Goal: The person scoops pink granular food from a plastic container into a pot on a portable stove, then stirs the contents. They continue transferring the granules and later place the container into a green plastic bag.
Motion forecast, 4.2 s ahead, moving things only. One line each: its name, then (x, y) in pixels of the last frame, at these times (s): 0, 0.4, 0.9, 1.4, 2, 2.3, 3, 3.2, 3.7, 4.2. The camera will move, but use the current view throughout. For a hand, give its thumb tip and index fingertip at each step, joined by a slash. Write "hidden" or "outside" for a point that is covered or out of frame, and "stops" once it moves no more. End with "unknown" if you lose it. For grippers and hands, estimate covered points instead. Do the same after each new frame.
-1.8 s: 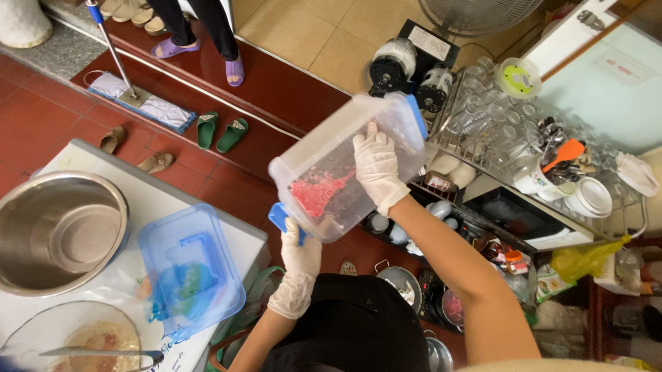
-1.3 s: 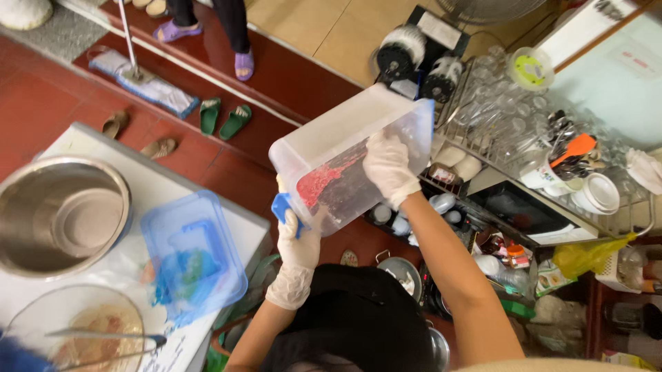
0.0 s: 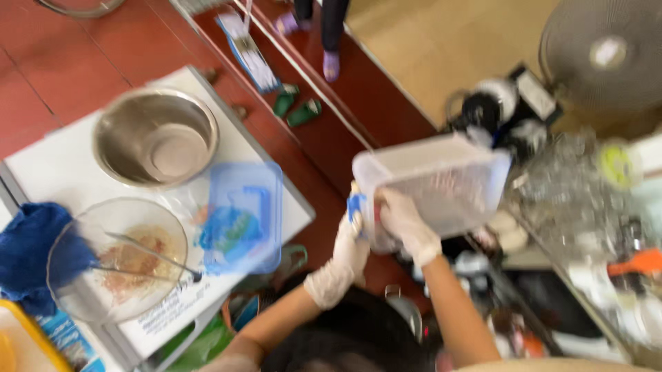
clear plastic container with blue latches: (429, 193) (435, 203) (441, 206) (436, 204) (424, 205) (424, 187) (433, 117) (433, 111) (443, 109) (426, 112)
left hand: (355, 217)/(363, 196) (359, 217)/(362, 196) (354, 221)/(366, 212) (350, 216)/(365, 206) (341, 213)/(354, 201) (342, 200)/(353, 188) (359, 150)/(363, 142) (365, 147)/(368, 139) (370, 138)/(375, 134) (362, 140)/(365, 133)
right hand: (386, 206)/(372, 197) (393, 189)/(384, 176) (382, 199)/(380, 196) (385, 201)/(374, 190) (380, 195)/(366, 186) (366, 182)/(359, 180) (393, 134)/(371, 135) (383, 144)/(371, 139) (406, 145)/(395, 143) (401, 136)/(391, 136)

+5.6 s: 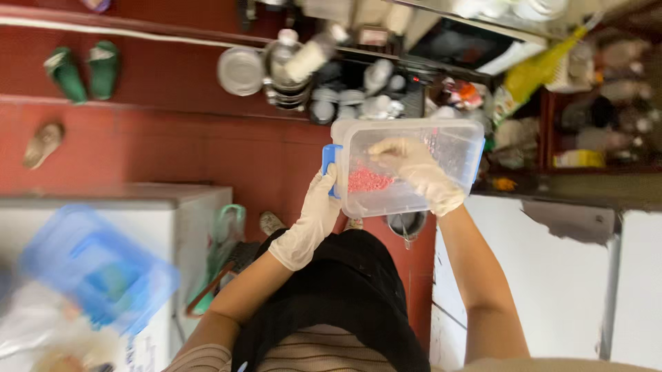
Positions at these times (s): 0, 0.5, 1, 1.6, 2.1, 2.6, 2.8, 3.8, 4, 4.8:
clear plastic container with blue latches: (405, 167) (470, 197) (479, 194) (474, 188) (454, 192) (383, 201) (386, 190) (458, 150) (446, 146) (369, 146)
left hand: (330, 168)/(338, 165) (411, 185)/(414, 183) (423, 189)/(424, 185) (415, 190)/(417, 188) (406, 192)/(407, 187) (350, 207)/(354, 202) (349, 200)/(352, 192) (387, 210)/(392, 195) (383, 210)/(383, 194) (311, 206)/(316, 191)
right hand: (380, 161)/(372, 155) (460, 211)/(448, 208) (493, 189)/(488, 188) (457, 192)/(460, 188) (486, 187)/(467, 183) (495, 166)/(474, 167) (512, 161)/(494, 165) (467, 177)/(462, 168) (393, 189)/(394, 180) (361, 149)/(354, 149)

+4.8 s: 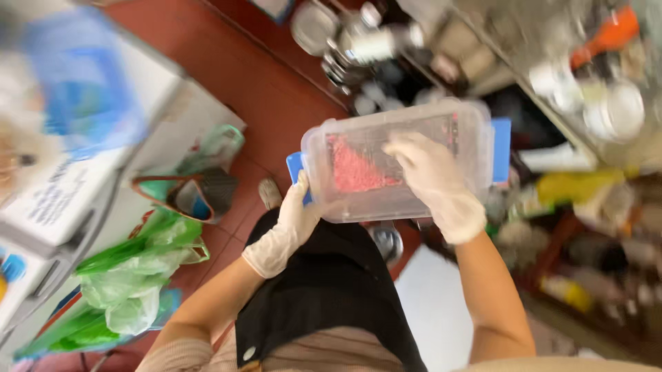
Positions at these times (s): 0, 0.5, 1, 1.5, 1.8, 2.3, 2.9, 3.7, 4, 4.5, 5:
clear plastic container with blue latches: (396, 161) (247, 88) (137, 292) outside outside outside outside outside (262, 356) (234, 351) outside
green plastic bag: hidden hidden hidden hidden hidden hidden hidden (59, 367) (67, 349) outside outside
left hand: (312, 181)/(325, 172) (200, 169)/(206, 149) (172, 334)/(166, 320) outside outside outside outside (90, 366)/(97, 366) (89, 341)/(86, 333) outside outside
right hand: (389, 151)/(383, 148) (228, 98)/(237, 92) (134, 313)/(126, 318) outside outside outside outside outside/(245, 364) (269, 353)/(280, 344) (244, 353)/(251, 350) outside

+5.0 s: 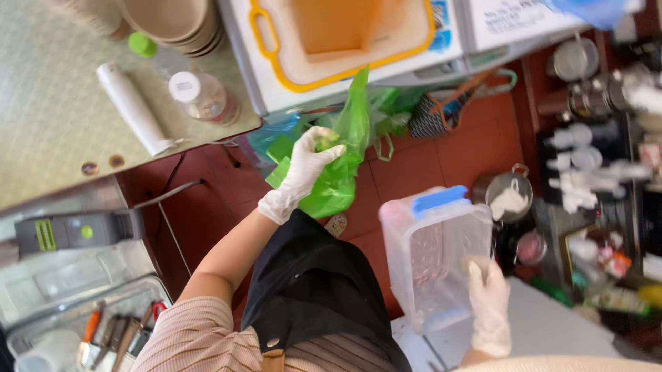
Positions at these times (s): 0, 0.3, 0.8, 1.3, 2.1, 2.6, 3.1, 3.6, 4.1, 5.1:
clear plastic container with blue latches: (437, 258) (392, 288) (414, 291) (401, 298) (364, 303) (305, 231) (307, 237) (363, 266) (383, 276) (394, 296)
green plastic bag: (326, 170) (403, 192) (432, 190) (413, 230) (282, 155) (275, 161) (287, 159) stops
blue plastic bag: (274, 139) (274, 139) (274, 139) (274, 139) (274, 139) (274, 139) (296, 167) (315, 178) (348, 182) (356, 190)
white plastic bag: hidden hidden hidden hidden hidden hidden hidden (351, 162) (351, 162) (329, 203)
left hand: (341, 148)/(334, 139) (414, 181)/(417, 176) (394, 181)/(414, 161) (404, 242)/(422, 235) (285, 146)/(284, 139) (286, 157)/(273, 149) (309, 177)/(311, 176) (285, 178)/(303, 178) (353, 224)/(369, 225) (338, 194)/(340, 184)
right hand: (468, 265)/(469, 258) (428, 258)/(428, 254) (451, 271)/(453, 264) (439, 285)/(440, 272) (391, 295)/(394, 292) (308, 211)/(310, 215) (303, 214)/(302, 213) (369, 246)/(364, 246) (397, 261)/(394, 260) (413, 284)/(410, 284)

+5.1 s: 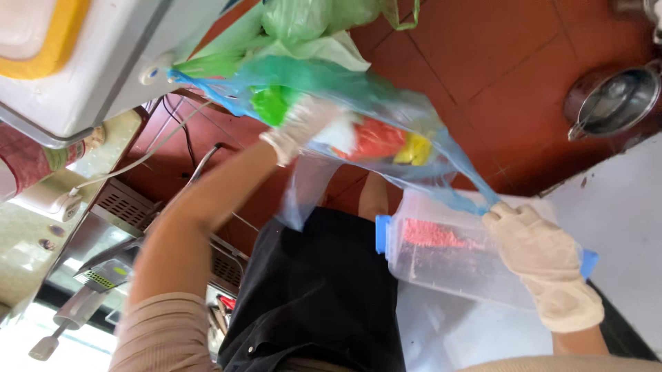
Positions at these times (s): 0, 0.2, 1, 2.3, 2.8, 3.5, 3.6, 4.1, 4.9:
clear plastic container with blue latches: (471, 248) (460, 248) (436, 236) (405, 227) (397, 221) (405, 251) (402, 269) (451, 273) outside
green plastic bag: (269, 103) (269, 103) (269, 103) (269, 103) (269, 103) (234, 153) (246, 158) (518, 139) outside
blue plastic bag: (346, 124) (342, 126) (326, 113) (294, 148) stops
white plastic bag: (336, 132) (306, 119) (371, 121) (288, 140) (289, 136) hidden hidden hidden (288, 124)
left hand: (347, 109)/(346, 91) (310, 72)/(307, 63) (359, 127)/(356, 95) (301, 134)/(292, 122) (299, 137)/(300, 135) (231, 171)/(233, 148) (210, 161)/(222, 134) (462, 158)/(479, 103) (596, 68)/(543, 52)
right hand: (502, 224)/(496, 224) (490, 223)/(487, 224) (458, 208)/(454, 209) (441, 201)/(443, 196) (437, 197)/(440, 193) (454, 231)/(458, 225) (448, 241)/(451, 235) (518, 233)/(518, 214) outside

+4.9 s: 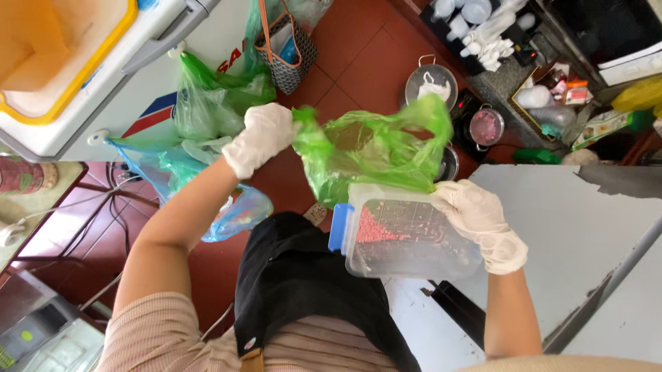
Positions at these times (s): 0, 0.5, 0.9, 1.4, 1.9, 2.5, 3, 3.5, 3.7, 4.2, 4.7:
clear plastic container with blue latches: (409, 232) (379, 210) (370, 211) (324, 202) (362, 151) (457, 91) (450, 96) (349, 138) (307, 156) (291, 67) outside
green plastic bag: (372, 153) (359, 116) (235, 111) (215, 120) (290, 99) (350, 122) (326, 122) (264, 131) (234, 132) (199, 100) outside
left hand: (307, 126)/(293, 125) (298, 64)/(313, 48) (287, 68)/(275, 37) (347, 154)/(346, 121) (325, 155)/(332, 101) (343, 162)/(326, 97) (339, 158)/(322, 94) (283, 161)/(272, 98) (261, 146)/(261, 87) (214, 7)/outside unknown
right hand: (434, 202)/(434, 193) (407, 189)/(411, 187) (400, 194)/(408, 193) (339, 164)/(345, 160) (383, 116)/(377, 81) (383, 68)/(386, 65) (369, 98)/(383, 79) (314, 122)/(314, 115) (298, 129)/(303, 124) (252, 5)/outside outside

